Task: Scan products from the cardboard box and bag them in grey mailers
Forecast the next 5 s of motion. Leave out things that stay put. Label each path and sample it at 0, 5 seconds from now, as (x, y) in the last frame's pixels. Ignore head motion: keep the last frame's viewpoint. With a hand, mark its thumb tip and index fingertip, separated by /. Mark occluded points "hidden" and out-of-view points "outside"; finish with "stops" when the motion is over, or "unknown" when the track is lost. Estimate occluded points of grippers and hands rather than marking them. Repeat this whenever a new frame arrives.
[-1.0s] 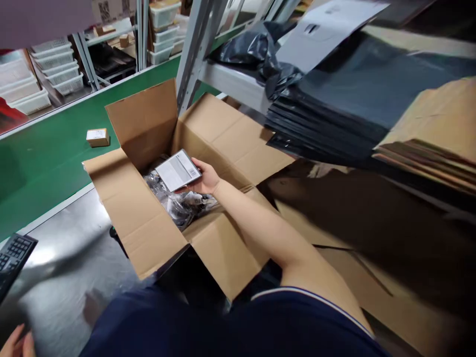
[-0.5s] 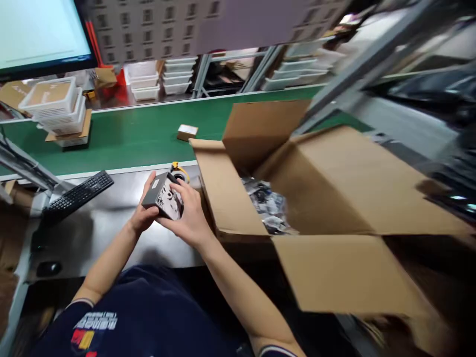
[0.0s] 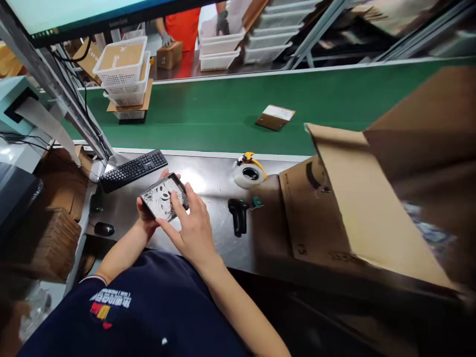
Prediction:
small dark product box with flip lid: (165, 197) (155, 217)
left hand: (142, 197)/(168, 172) (142, 200)/(151, 210)
right hand: (161, 216)/(171, 193) (178, 220)/(180, 221)

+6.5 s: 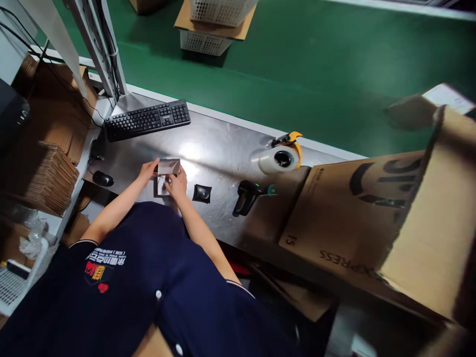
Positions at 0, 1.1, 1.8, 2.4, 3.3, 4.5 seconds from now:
left hand: (161, 156)/(161, 165) (159, 180)/(159, 182) (159, 176)/(163, 177) (167, 166)/(164, 170) (171, 190)/(166, 182) (146, 181)/(147, 187)
right hand: (167, 182)/(167, 177) (163, 185)/(164, 183) (169, 189)/(165, 187) (175, 182)/(174, 175) (178, 180)/(183, 181) (179, 178)/(173, 183)

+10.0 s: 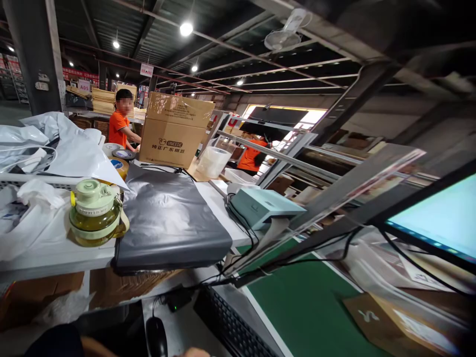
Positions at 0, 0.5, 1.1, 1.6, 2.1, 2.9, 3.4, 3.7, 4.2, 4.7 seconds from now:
smartphone: hidden hidden (227, 350) outside outside outside outside outside outside outside

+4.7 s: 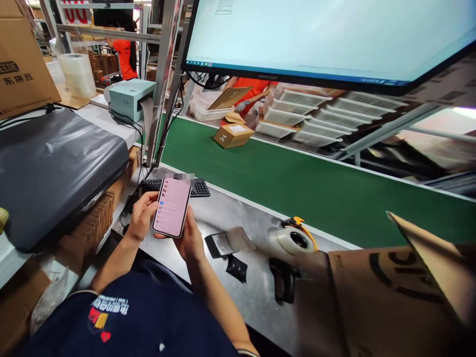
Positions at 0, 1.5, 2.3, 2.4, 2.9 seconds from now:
smartphone: (172, 206) (178, 199) stops
left hand: (159, 201)/(163, 196) outside outside/(165, 352) outside/(160, 351) (169, 321)/(181, 298)
right hand: (184, 208)/(171, 195) (194, 198)/(176, 187) (176, 217)/(181, 188) (176, 217)/(181, 188) (180, 206)/(181, 188)

